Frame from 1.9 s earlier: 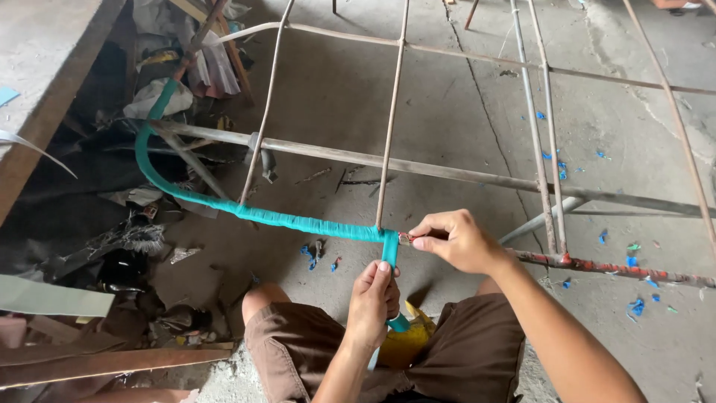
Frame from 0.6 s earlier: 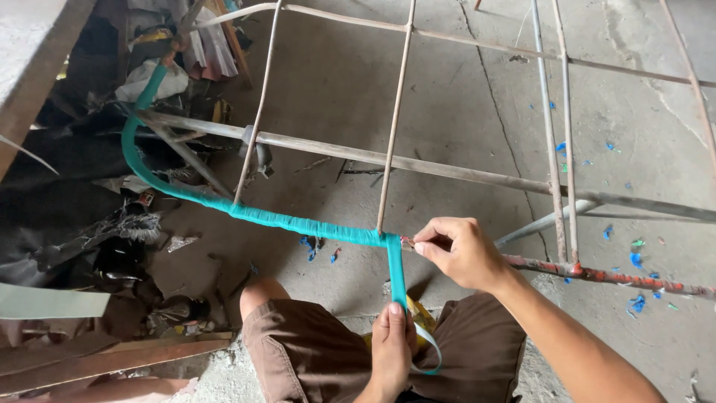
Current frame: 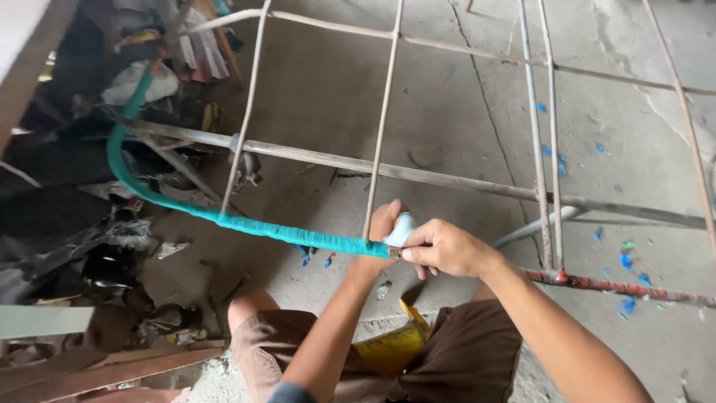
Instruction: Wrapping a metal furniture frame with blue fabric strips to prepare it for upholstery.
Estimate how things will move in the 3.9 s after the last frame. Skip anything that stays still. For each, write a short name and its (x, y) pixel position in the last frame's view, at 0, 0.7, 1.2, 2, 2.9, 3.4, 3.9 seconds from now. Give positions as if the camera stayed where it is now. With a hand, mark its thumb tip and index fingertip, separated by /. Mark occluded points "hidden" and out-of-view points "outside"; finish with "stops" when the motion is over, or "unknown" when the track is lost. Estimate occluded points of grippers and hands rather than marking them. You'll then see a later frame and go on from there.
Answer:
teal fabric strip: (399, 229) (400, 268) (401, 286) (421, 279) (404, 281) (446, 231) (411, 272)
left hand: (400, 227)/(402, 217) (397, 293)/(412, 333) (396, 245)/(396, 273) (380, 274)/(421, 281) (414, 257)/(422, 268) (416, 241)/(418, 248) (409, 282)/(413, 300)
right hand: (407, 255)/(393, 254) (417, 259)/(411, 257) (405, 237)/(410, 259) (403, 320)/(395, 309) (409, 241)/(425, 268) (410, 253)/(403, 245) (404, 398)/(395, 361)

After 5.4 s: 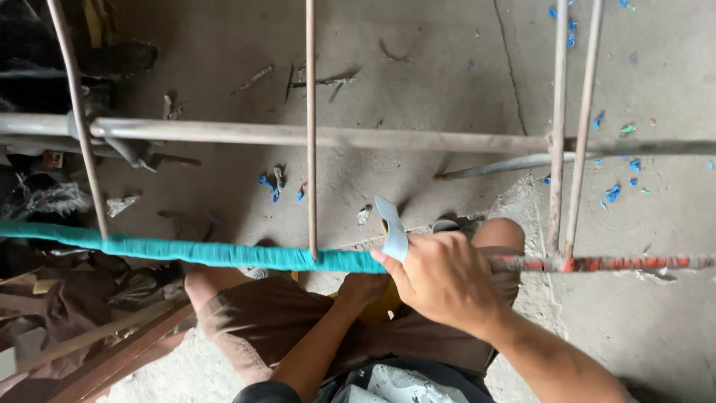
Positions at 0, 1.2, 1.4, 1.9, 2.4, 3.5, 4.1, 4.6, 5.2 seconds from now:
teal fabric strip: (393, 233) (403, 285) (401, 327) (404, 215) (414, 276) (407, 219) (422, 281) (424, 305) (429, 222)
left hand: (387, 268)/(383, 282) (406, 345)/(421, 342) (408, 352)/(426, 380) (411, 211)/(388, 221) (393, 309)/(380, 287) (404, 219)/(389, 213) (378, 262)/(414, 283) (433, 323)/(426, 346) (443, 216)/(431, 202)
right hand: (376, 255)/(409, 274) (419, 284)/(414, 283) (407, 282)/(386, 267) (386, 248)/(407, 272) (404, 297)/(427, 296) (396, 242)/(415, 264) (421, 297)/(436, 305) (438, 282)/(402, 266) (407, 243)/(426, 261)

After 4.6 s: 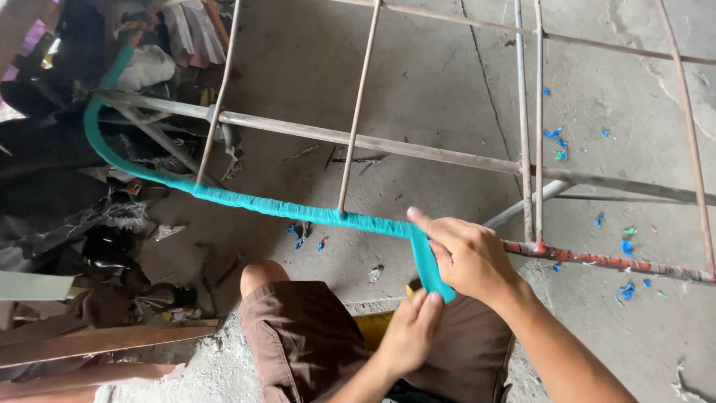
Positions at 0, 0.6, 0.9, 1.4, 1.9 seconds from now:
teal fabric strip: (428, 266) (436, 200) (435, 216) (430, 255) (433, 256)
left hand: (436, 293)/(429, 316) (447, 194)/(439, 190) (423, 233)/(426, 247) (427, 240)/(429, 256) (433, 248)/(427, 277)
right hand: (441, 244)/(413, 217) (418, 211)/(433, 237) (425, 230)/(447, 250) (444, 257)/(428, 231) (431, 236)/(444, 256)

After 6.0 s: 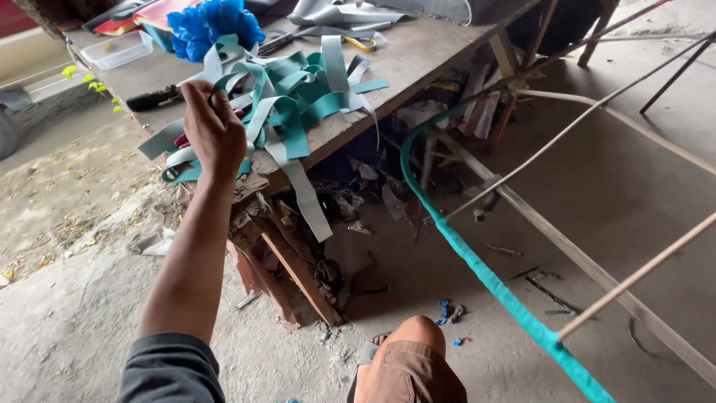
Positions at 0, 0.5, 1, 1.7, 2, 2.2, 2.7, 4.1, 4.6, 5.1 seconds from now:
teal fabric strip: (224, 82) (228, 90) (343, 220) outside (535, 384) (530, 361) (576, 348) (527, 354) outside (536, 370)
left hand: (214, 95)/(212, 93) (214, 99)/(215, 98) (143, 180)/(205, 155) (549, 365)/(540, 378) (524, 380)/(504, 395) (514, 363)/(499, 368) (548, 359)/(551, 343) outside/(459, 349) (481, 381)/(478, 343) (541, 367)/(535, 393)

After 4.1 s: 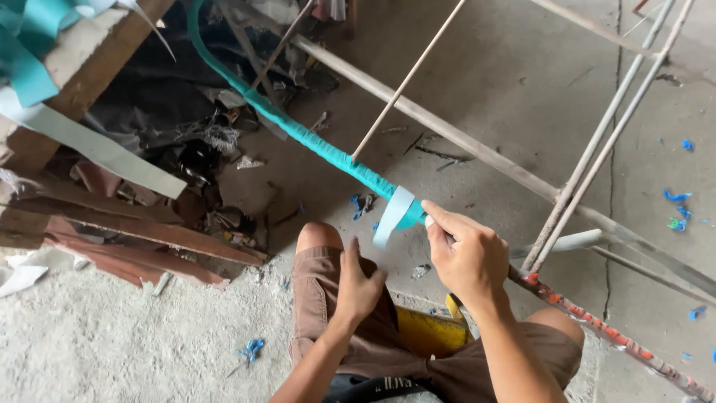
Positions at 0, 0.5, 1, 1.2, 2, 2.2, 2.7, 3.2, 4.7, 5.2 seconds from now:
teal fabric strip: (394, 216) (388, 269) (406, 225) (400, 253) (408, 329) (429, 249) (391, 244) (397, 250) (450, 185) (398, 270)
left hand: (382, 271)/(355, 236) (376, 254)/(366, 223) (410, 221)/(412, 243) (401, 212)/(410, 238) (421, 312)/(420, 316) (427, 277)/(429, 278) (403, 205)/(404, 176) (390, 263)/(387, 293) (426, 218)/(457, 180) (409, 204)/(424, 234)
right hand: (436, 221)/(423, 202) (432, 220)/(419, 202) (431, 219)/(420, 203) (431, 218)/(420, 204) (444, 218)/(430, 208) (438, 217)/(424, 208) (416, 214)/(402, 192) (420, 221)/(410, 197) (429, 190)/(427, 219) (437, 234)/(422, 217)

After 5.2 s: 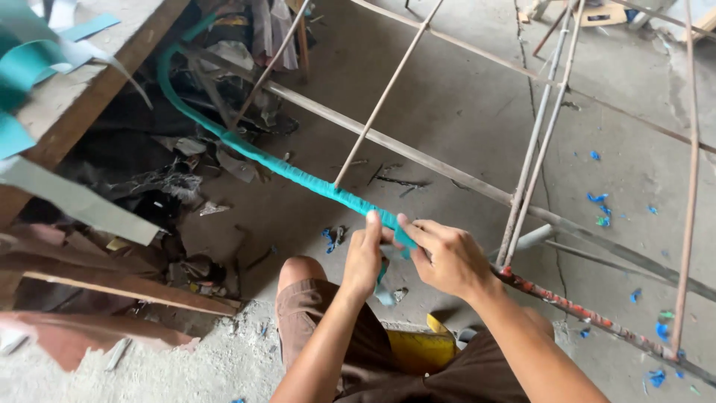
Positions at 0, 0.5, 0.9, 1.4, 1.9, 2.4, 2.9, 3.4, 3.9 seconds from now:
teal fabric strip: (384, 282) (405, 247) (389, 236) (389, 267) (388, 313) (352, 328) (408, 246) (397, 249) (405, 203)
left hand: (385, 219)/(402, 246) (400, 253)/(401, 269) (411, 224)/(403, 232) (385, 265)/(380, 235) (383, 273)/(380, 271) (342, 346)/(333, 339) (398, 254)/(406, 262) (386, 262)/(386, 273) (411, 192)/(409, 193)
right hand: (414, 242)/(399, 229) (424, 219)/(412, 227) (410, 216)/(408, 230) (423, 225)/(418, 225) (414, 231)/(420, 236) (415, 223)/(416, 228) (426, 218)/(420, 234) (412, 229)/(414, 228) (413, 232)/(415, 223)

